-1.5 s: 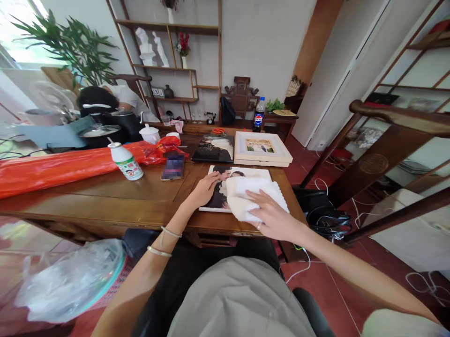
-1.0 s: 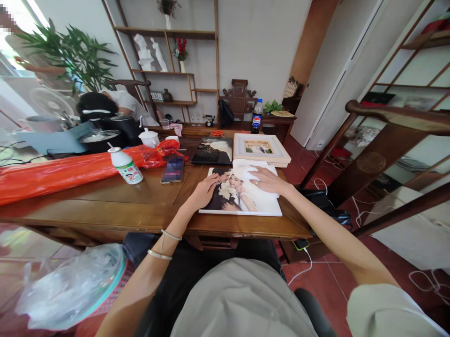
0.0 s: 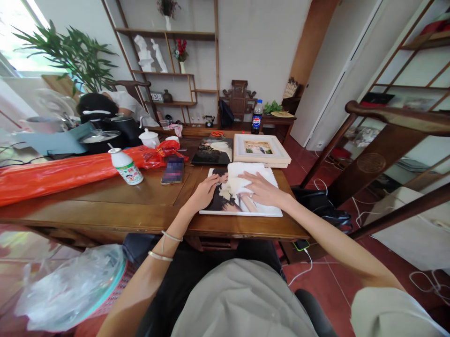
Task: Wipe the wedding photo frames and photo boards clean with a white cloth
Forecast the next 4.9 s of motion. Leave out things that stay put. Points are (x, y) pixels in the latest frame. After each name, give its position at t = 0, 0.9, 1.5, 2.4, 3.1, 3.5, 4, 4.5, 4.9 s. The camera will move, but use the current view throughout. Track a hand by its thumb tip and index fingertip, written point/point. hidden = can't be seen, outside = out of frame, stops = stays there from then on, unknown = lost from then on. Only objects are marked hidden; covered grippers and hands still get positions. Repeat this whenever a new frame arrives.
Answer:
white cloth: (247, 178) (243, 175) (234, 183) (229, 165) (265, 177) (255, 210) (259, 177) (258, 203) (257, 184)
right hand: (245, 194)/(239, 193) (235, 186)/(230, 183) (223, 199)/(223, 195) (224, 169)/(216, 164) (260, 175)/(252, 171) (267, 227)/(253, 230) (255, 187)/(257, 187) (273, 219)/(257, 219) (251, 191)/(249, 189)

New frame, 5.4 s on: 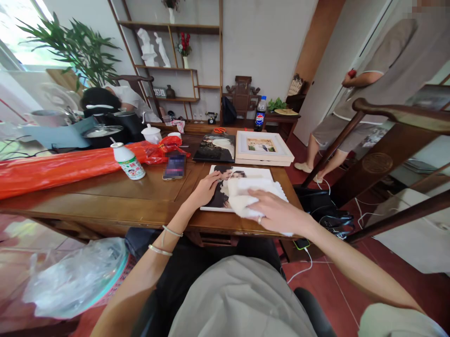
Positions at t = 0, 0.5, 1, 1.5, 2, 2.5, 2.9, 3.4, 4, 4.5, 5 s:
white cloth: (255, 200) (258, 175) (256, 191) (254, 191) (255, 171) (240, 193) (234, 186) (241, 175) (235, 166) (260, 193) (255, 173)
right hand: (257, 214)/(246, 214) (253, 184)/(246, 180) (257, 205)/(251, 204) (256, 210)/(244, 209) (249, 182)/(243, 178) (238, 212)/(228, 207) (222, 207)/(218, 201) (228, 179)/(225, 179) (227, 164)/(225, 166) (257, 205)/(253, 206) (249, 183)/(247, 183)

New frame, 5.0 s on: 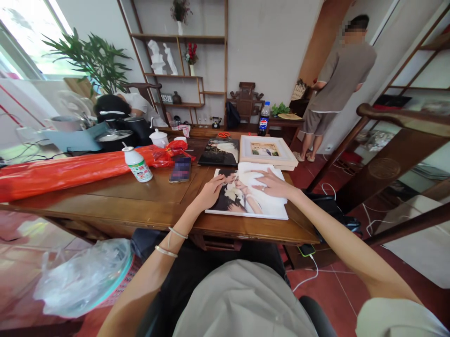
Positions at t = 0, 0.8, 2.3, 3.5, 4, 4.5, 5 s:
white cloth: (259, 177) (262, 181) (249, 208) (246, 177) (238, 206) (235, 170) (245, 172)
right hand: (253, 187)/(251, 187) (257, 188)/(252, 186) (258, 230)/(246, 230) (241, 189)/(232, 185) (223, 230)/(221, 222) (222, 174)/(221, 175) (237, 177)/(233, 179)

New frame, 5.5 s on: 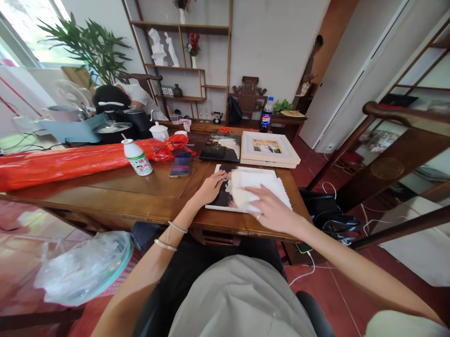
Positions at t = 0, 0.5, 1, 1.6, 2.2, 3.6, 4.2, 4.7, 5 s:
white cloth: (257, 191) (263, 175) (251, 207) (259, 175) (260, 180) (259, 199) (265, 182) (262, 179) (258, 186)
right hand: (252, 211)/(244, 209) (255, 182)/(251, 177) (261, 229)/(250, 229) (257, 187)/(250, 185) (260, 191)/(252, 189) (260, 222)/(254, 219) (257, 197)/(250, 192) (257, 191)/(250, 185) (249, 205)/(243, 199)

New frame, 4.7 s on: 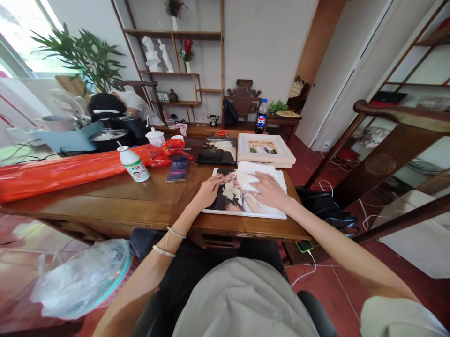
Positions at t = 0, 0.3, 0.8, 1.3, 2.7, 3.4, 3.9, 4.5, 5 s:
white cloth: (259, 180) (255, 187) (254, 183) (242, 205) (224, 165) (263, 191) (247, 174) (242, 209) (248, 176)
right hand: (254, 192)/(247, 187) (247, 206)/(241, 200) (249, 190)/(243, 190) (239, 230)/(232, 222) (220, 166)/(216, 167) (259, 197)/(249, 197) (243, 182)/(236, 181) (239, 231)/(230, 229) (237, 186)/(234, 181)

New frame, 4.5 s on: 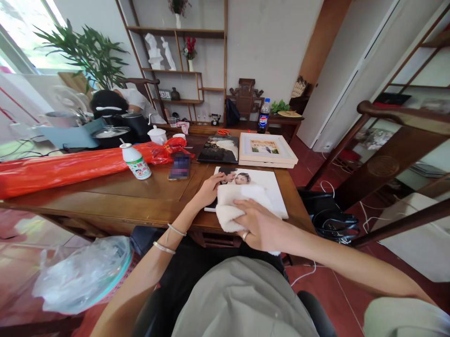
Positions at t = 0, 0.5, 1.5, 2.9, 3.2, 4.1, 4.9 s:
white cloth: (243, 208) (249, 175) (255, 182) (257, 186) (266, 174) (268, 175) (258, 179)
right hand: (241, 230)/(232, 228) (239, 185)/(235, 180) (245, 191)/(242, 192) (252, 198)/(247, 198) (258, 176)/(256, 178) (261, 174)/(257, 175) (251, 186)/(246, 186)

